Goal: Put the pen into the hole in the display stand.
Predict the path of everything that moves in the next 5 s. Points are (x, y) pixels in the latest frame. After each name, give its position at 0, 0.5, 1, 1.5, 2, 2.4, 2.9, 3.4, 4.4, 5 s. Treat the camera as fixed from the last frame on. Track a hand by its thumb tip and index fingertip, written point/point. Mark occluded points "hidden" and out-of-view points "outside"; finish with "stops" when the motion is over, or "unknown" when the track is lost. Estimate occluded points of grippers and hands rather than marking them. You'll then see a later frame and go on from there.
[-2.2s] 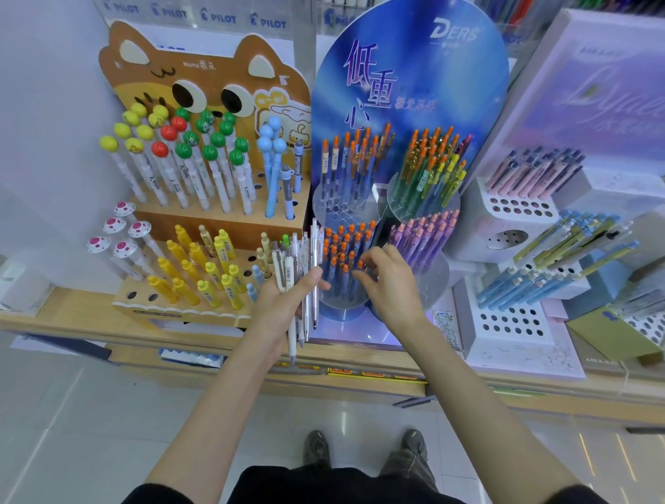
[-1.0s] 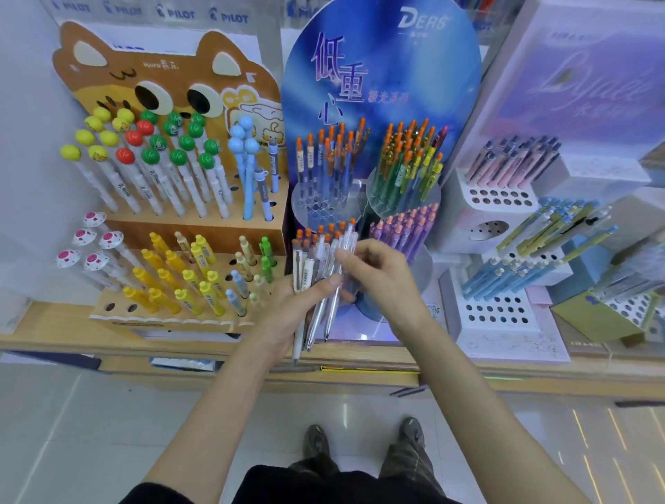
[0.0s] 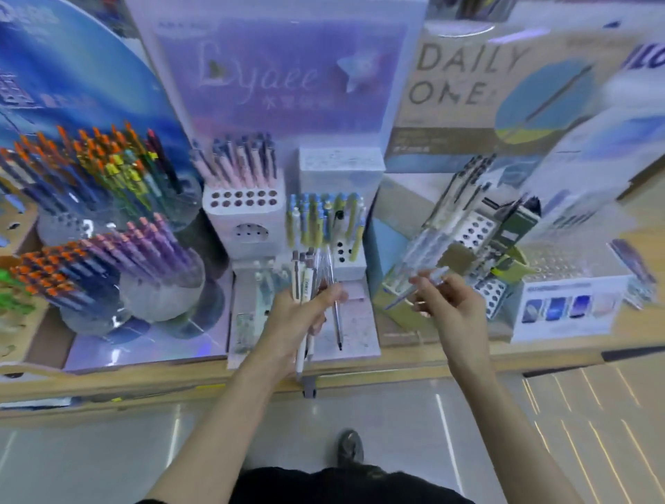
bunch of white and clear pens: (310, 296) (352, 290) (352, 297) (354, 298) (379, 306) (385, 303) (389, 300) (402, 308) (407, 310) (379, 307)
clear gel pen: (416, 290) (458, 272) (425, 282) (415, 282) hidden hidden hidden hidden hidden hidden
clear gel pen: hidden hidden hidden hidden (412, 311) (464, 262) (449, 263) (443, 261) hidden hidden
clear gel pen: hidden hidden hidden hidden hidden hidden hidden hidden (443, 305) (459, 273)
left hand: (343, 287)/(338, 293) (379, 282)/(371, 284) (377, 287)/(369, 289) (385, 288)/(371, 289) (417, 302)/(413, 300) (413, 277)/(406, 285) (419, 280)/(414, 286) (431, 286)/(432, 285) (437, 289)/(441, 288) (404, 279)/(409, 285)
right hand: (420, 280)/(415, 279) (455, 262)/(461, 269) (410, 280)/(427, 288) (419, 279)/(416, 290) (413, 276)/(424, 290) (471, 251)/(470, 261) (457, 257)/(456, 249) (450, 253)/(455, 255) (457, 268)/(455, 271) (474, 265)/(461, 252)

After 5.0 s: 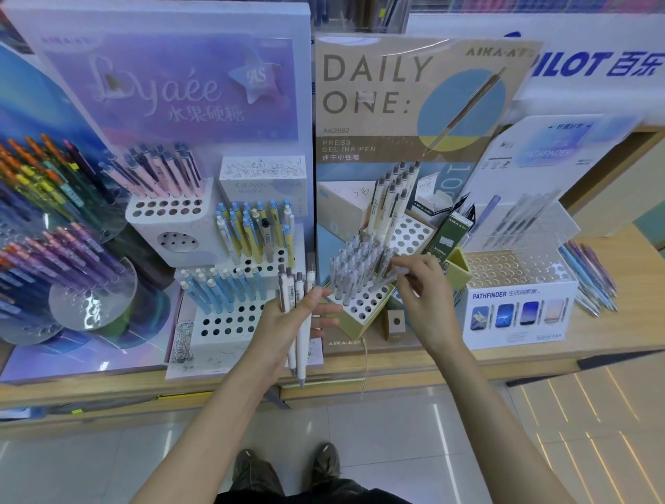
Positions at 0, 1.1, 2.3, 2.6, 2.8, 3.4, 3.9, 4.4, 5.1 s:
bunch of white and clear pens: (296, 314) (317, 282) (361, 190) (368, 200) (358, 208) (365, 215) (401, 205) (412, 218) (388, 215)
white gel pen: hidden (336, 310) (442, 183) (435, 181) (422, 191) (399, 215) hidden hidden hidden
white gel pen: hidden hidden hidden hidden hidden hidden (446, 229) (442, 193) (429, 189)
left hand: (318, 286)/(331, 292) (346, 264)/(356, 280) (388, 171)/(381, 188) (397, 178)/(385, 190) (383, 186)/(380, 203) (396, 197)/(389, 203) (430, 207)/(438, 198) (422, 183)/(416, 196) (391, 176)/(392, 188)
right hand: (401, 272)/(389, 258) (343, 259)/(335, 268) (449, 163)/(447, 160) (437, 164)/(431, 155) (423, 176)/(421, 173) (394, 207)/(399, 206) (424, 195)/(420, 192) (446, 160)/(433, 157) (437, 165)/(422, 161)

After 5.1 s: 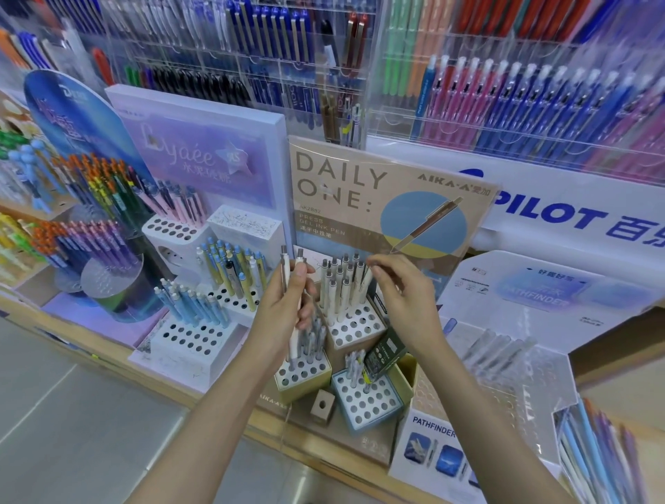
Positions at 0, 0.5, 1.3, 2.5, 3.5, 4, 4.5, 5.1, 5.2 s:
bunch of white and clear pens: (293, 296) (298, 302) (304, 311) (356, 304) hidden hidden hidden hidden hidden
white gel pen: hidden hidden hidden (389, 292) (363, 292) hidden hidden hidden hidden
white gel pen: hidden hidden hidden hidden (329, 310) (367, 317) (388, 287) (376, 287) (372, 288)
left hand: (305, 263)/(313, 274) (307, 265)/(321, 275) (320, 283)/(324, 286) (352, 267)/(369, 276) (338, 293)/(326, 287) (376, 306)/(373, 291) (350, 303)/(343, 266) (342, 283)/(347, 269) (343, 284)/(346, 269)
right hand: (377, 267)/(365, 258) (368, 274)/(356, 265) (358, 280)/(350, 274) (394, 256)/(403, 247) (356, 285)/(364, 281) (371, 289)/(370, 281) (398, 264)/(402, 258) (378, 271)/(377, 266) (373, 276)/(375, 270)

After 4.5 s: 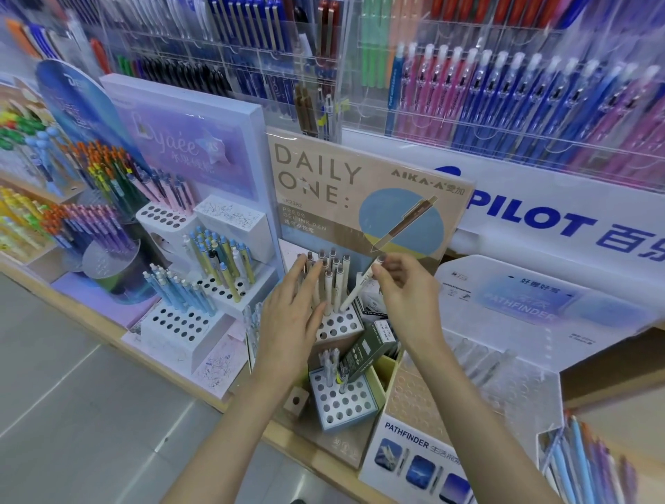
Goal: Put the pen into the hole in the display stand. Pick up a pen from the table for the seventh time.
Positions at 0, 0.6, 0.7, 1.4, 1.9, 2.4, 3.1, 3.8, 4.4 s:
bunch of purple and orange pens: hidden hidden hidden (624, 498) (624, 498) (624, 498) (607, 484) outside outside
bunch of blue and white pens: hidden hidden hidden (570, 478) (570, 478) (570, 478) (558, 462) (555, 469) (553, 454)
left hand: (322, 300)/(317, 261) (314, 279)/(320, 265) (315, 280)/(320, 265) (328, 290)/(323, 261) outside (565, 466)/(518, 448) (586, 476)/(549, 447) outside/(520, 481) (604, 472)/(517, 437)
right hand: (373, 263)/(375, 257) (352, 269)/(353, 264) (349, 274)/(352, 269) (345, 293)/(354, 276) outside outside/(640, 503) (588, 473)/(590, 475) (612, 493)/outside outside

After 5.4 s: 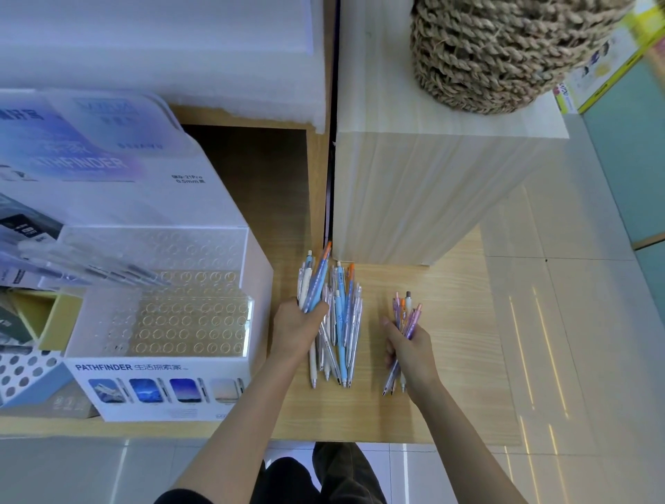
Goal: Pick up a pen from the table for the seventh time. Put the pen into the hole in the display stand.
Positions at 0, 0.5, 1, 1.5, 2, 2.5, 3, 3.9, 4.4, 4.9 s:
bunch of purple and orange pens: (402, 335) (369, 346) (371, 360) (195, 375) outside outside outside outside outside outside
bunch of blue and white pens: (312, 291) (296, 282) (271, 291) (81, 339) outside outside outside outside outside outside
clear gel pen: hidden (332, 325) (326, 312) (142, 337) outside outside outside outside hidden hidden
left hand: (322, 305)/(318, 317) (319, 278)/(325, 285) (294, 290)/(303, 286) (149, 341)/(149, 336) outside outside outside outside outside outside
right hand: (381, 321)/(387, 337) (337, 341)/(345, 349) (332, 348)/(338, 358) (155, 369)/(152, 394) outside outside outside outside outside outside

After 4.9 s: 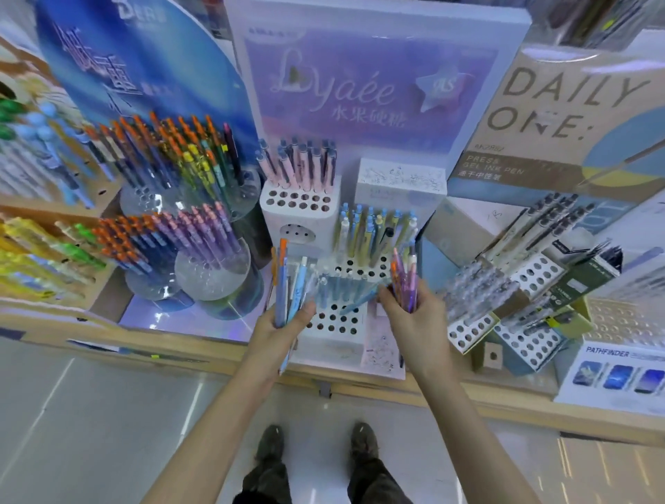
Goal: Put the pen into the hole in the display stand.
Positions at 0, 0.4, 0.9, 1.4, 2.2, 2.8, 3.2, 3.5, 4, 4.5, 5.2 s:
bunch of purple and orange pens: (405, 288) (373, 289) (363, 280) (352, 294) (327, 275) (337, 285) (338, 299) (379, 293) (401, 289) (403, 282) (378, 280)
bunch of blue and white pens: (289, 301) (268, 294) (261, 285) (258, 283) (254, 282) (261, 281) (272, 301) (277, 309) (264, 302) (255, 299) (252, 298)
light blue pen: (363, 299) (343, 293) (340, 290) (335, 293) (316, 290) (330, 291) stops
light blue pen: hidden hidden hidden hidden (262, 278) (271, 278) (283, 319) (317, 306) (353, 293) (359, 291) (343, 291)
left hand: (312, 300)/(312, 302) (287, 302)/(289, 295) (284, 293)/(282, 287) (280, 291)/(278, 286) (273, 284)/(273, 273) (285, 289)/(282, 285) (299, 319)/(305, 333) (305, 329)/(308, 340) (291, 315)/(270, 324) (283, 314)/(264, 319) (280, 312)/(263, 319)
right hand: (382, 286)/(391, 304) (357, 289)/(368, 308) (346, 280)/(355, 299) (332, 291)/(335, 296) (319, 280)/(322, 293) (310, 274)/(312, 277) (311, 277)/(313, 288) (355, 269)/(363, 293) (378, 271)/(374, 282) (381, 269)/(379, 277) (355, 271)/(353, 270)

